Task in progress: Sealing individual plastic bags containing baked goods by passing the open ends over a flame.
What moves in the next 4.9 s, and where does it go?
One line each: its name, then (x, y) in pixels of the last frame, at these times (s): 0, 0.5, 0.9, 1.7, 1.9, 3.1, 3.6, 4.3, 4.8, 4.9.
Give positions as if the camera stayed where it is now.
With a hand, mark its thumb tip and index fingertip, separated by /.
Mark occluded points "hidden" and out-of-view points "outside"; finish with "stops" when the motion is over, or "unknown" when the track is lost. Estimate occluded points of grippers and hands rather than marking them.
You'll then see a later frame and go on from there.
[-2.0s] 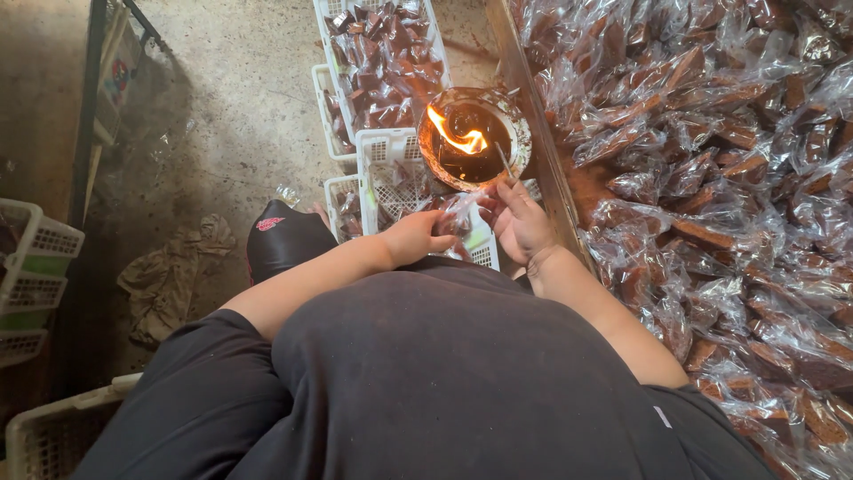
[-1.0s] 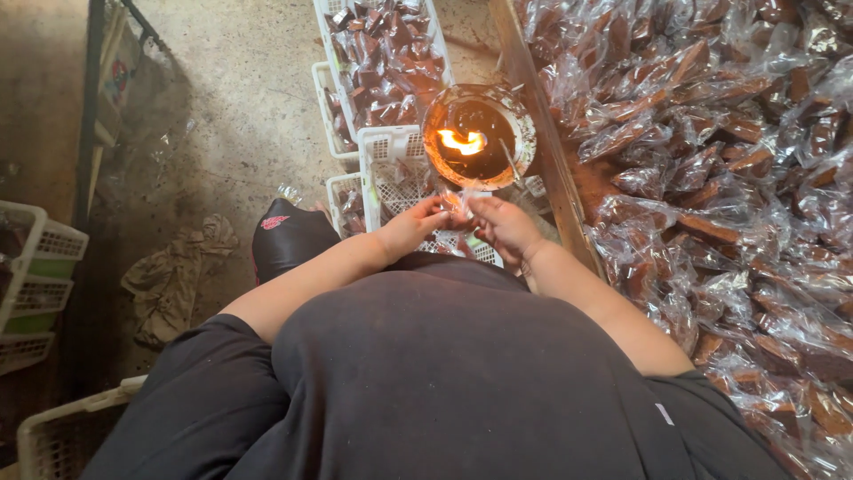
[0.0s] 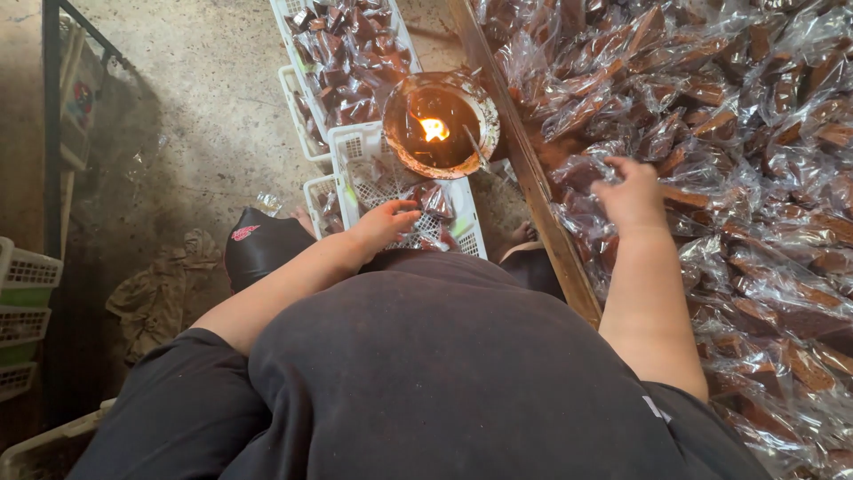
brown cake slice in clear bag: (592, 169) (611, 136) (440, 193) (414, 196) (420, 197) (429, 212) (424, 215) (449, 178) (422, 209) (419, 209)
left hand: (420, 212)/(413, 204) (418, 210)/(415, 203) (432, 218)/(415, 168) (420, 201)/(410, 182) (424, 209)/(411, 184) (439, 235)/(435, 208) (426, 202)/(431, 189) (395, 180)/(401, 175) (420, 204)/(424, 203) (424, 214)/(416, 196)
right hand: (597, 184)/(604, 170) (591, 152)/(625, 137) (464, 206)/(455, 189) (437, 214)/(443, 196) (453, 197)/(455, 200) (444, 197)/(447, 206) (423, 212)/(419, 203) (454, 156)/(458, 162) (434, 195)/(443, 201) (433, 216)/(446, 224)

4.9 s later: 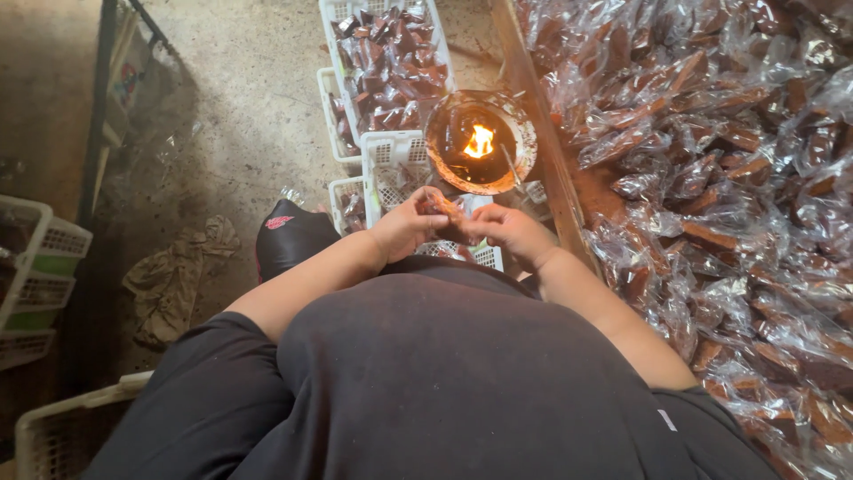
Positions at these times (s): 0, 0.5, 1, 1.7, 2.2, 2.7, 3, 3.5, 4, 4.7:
brown cake slice in clear bag: (614, 145) (614, 145) (614, 145) (612, 140) (606, 157) (485, 215) (475, 220) (484, 220) (471, 196) (482, 224)
left hand: (454, 221)/(447, 203) (447, 212)/(425, 193) (449, 215)/(441, 205) (447, 216)/(441, 208) (449, 212)/(443, 201) (456, 212)/(445, 188) (455, 209)/(446, 207) (476, 245)/(465, 218) (469, 192)/(473, 195) (469, 227)/(456, 185)
right hand: (464, 224)/(476, 233) (564, 162)/(580, 150) (568, 162)/(590, 154) (580, 157)/(600, 144) (590, 154)/(596, 145) (497, 203)/(518, 154) (484, 203)/(484, 193) (498, 194)/(495, 198) (515, 179)/(511, 176) (475, 220)/(479, 229)

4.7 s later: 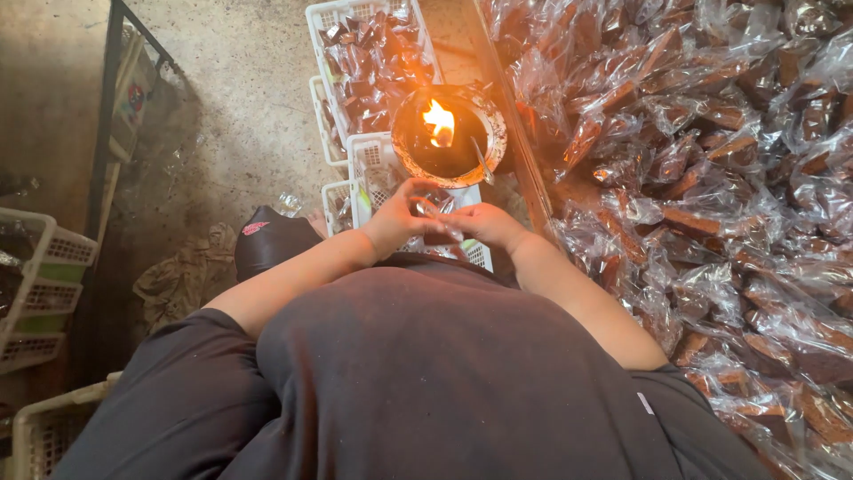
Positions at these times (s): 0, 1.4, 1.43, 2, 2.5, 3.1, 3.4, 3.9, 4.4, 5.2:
brown cake slice in clear bag: (582, 141) (429, 193) (425, 190) (429, 213) (446, 208) (452, 208) (435, 199) (439, 208) (439, 208) hidden
brown cake slice in clear bag: hidden (613, 133) (613, 133) (613, 133) (613, 133) (613, 133) (613, 133) (603, 130) (594, 127) (445, 181)
left hand: (439, 225)/(428, 183) (430, 208)/(420, 171) (429, 205)/(418, 172) (428, 202)/(421, 202) (451, 227)/(441, 220) (462, 216)/(458, 220) (436, 210)/(427, 180) (424, 206)/(403, 189) (425, 212)/(419, 203) (429, 197)/(428, 178)
right hand: (444, 218)/(450, 227) (456, 198)/(462, 189) (460, 193)/(466, 188) (447, 212)/(453, 207) (492, 171)/(491, 175) (465, 182)/(459, 184) (461, 193)/(462, 200) (553, 143)/(570, 129) (589, 146)/(608, 128) (464, 178)/(464, 173)

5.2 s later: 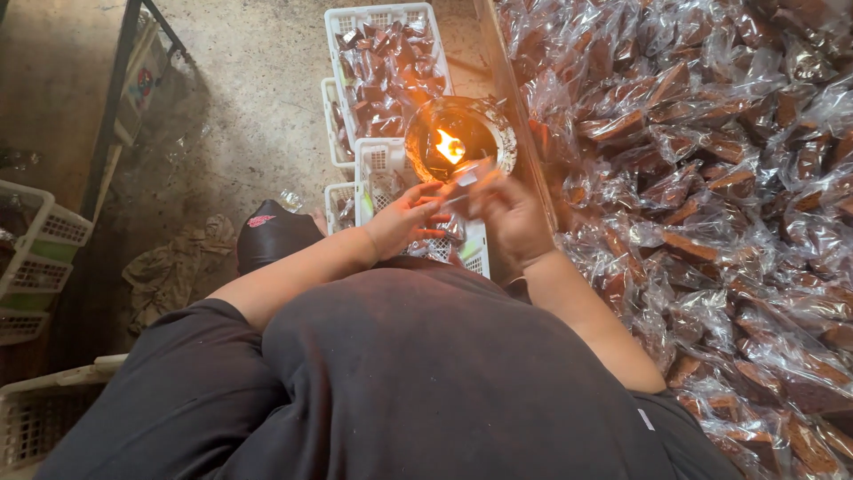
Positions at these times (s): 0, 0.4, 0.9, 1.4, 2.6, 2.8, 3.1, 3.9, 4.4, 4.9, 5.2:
brown cake slice in clear bag: (465, 189) (445, 217) (439, 198) (440, 215) (450, 227) (449, 220) (439, 207) (442, 224) (441, 223) hidden hidden
brown cake slice in clear bag: hidden hidden hidden hidden hidden hidden hidden hidden (570, 182) (445, 219) (436, 209)
left hand: (439, 205)/(437, 186) (427, 195)/(449, 203) (435, 207)/(427, 193) (435, 209)/(431, 212) (458, 257)/(456, 216) (455, 242)/(446, 233) (451, 206)/(454, 209) (448, 229)/(439, 197) (433, 225)/(425, 214) (435, 213)/(444, 202) (437, 221)/(433, 188)
right hand: (478, 188)/(479, 184) (464, 216)/(464, 208) (480, 200)/(482, 195) (464, 215)/(459, 199) (469, 206)/(471, 212) (511, 180)/(507, 185) (504, 184)/(503, 184) (456, 219)/(463, 232) (572, 184)/(576, 176) (469, 213)/(463, 208) (464, 205)/(461, 206)

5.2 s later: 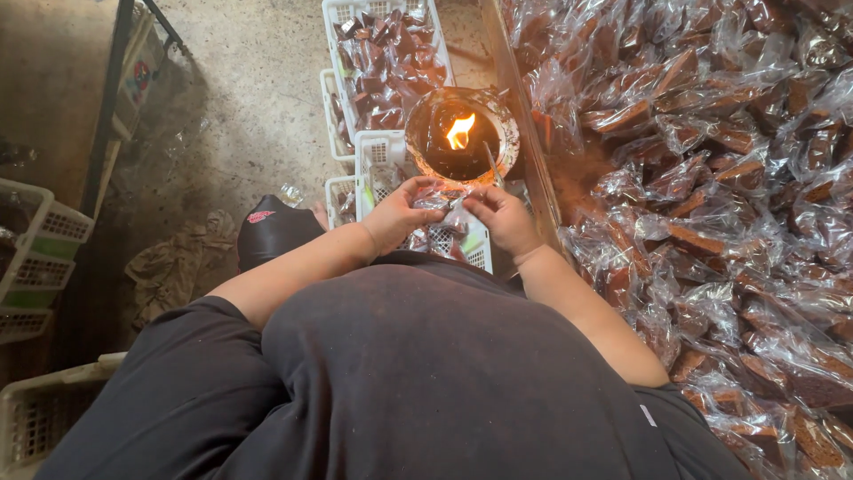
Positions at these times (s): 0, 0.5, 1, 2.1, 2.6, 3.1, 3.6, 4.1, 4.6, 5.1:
brown cake slice in clear bag: (440, 201) (436, 200) (442, 195) (447, 204) (442, 218) (440, 213) (438, 221) (448, 201) (440, 207) (425, 219)
left hand: (441, 214)/(437, 180) (442, 202)/(427, 186) (441, 207)/(435, 193) (443, 226)/(435, 184) (437, 216)/(439, 205) (426, 204)/(425, 200) (443, 252)/(438, 224) (443, 231)/(437, 205) (433, 218)/(433, 223) (422, 205)/(415, 188)
right hand: (469, 197)/(466, 198) (462, 204)/(469, 203) (469, 196)/(472, 202) (472, 200)/(460, 204) (471, 199)/(463, 188) (457, 212)/(459, 192) (469, 190)/(469, 202) (452, 174)/(452, 189) (444, 172)/(447, 188) (513, 175)/(511, 177)

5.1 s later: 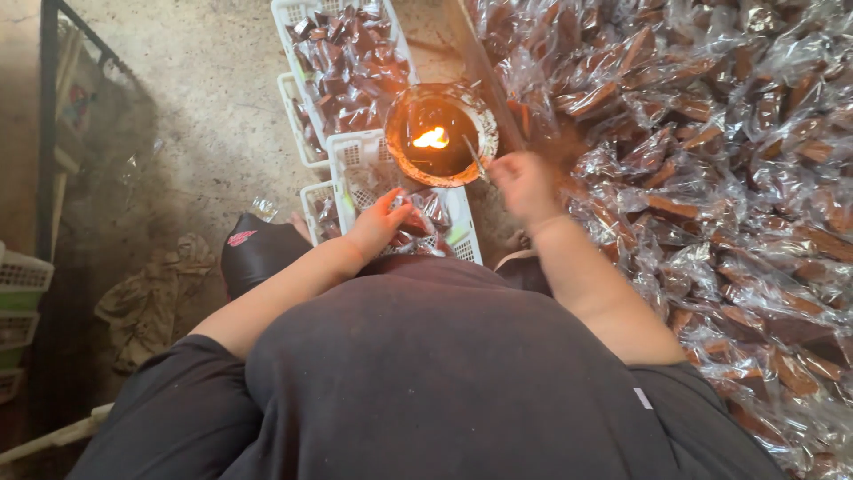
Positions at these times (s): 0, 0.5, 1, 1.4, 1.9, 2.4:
brown cake slice in clear bag: hidden (618, 155) (634, 156) (510, 179) (432, 198) (409, 190)
left hand: (411, 207)/(399, 190) (416, 214)/(408, 203) (415, 216)/(410, 205) (434, 217)/(421, 181) (423, 214)/(412, 171) (419, 203)/(408, 188)
right hand: (495, 166)/(493, 168) (601, 166)/(630, 173) (641, 140)/(668, 142) (514, 161)/(505, 164) (440, 216)/(440, 179) (484, 174)/(475, 180)

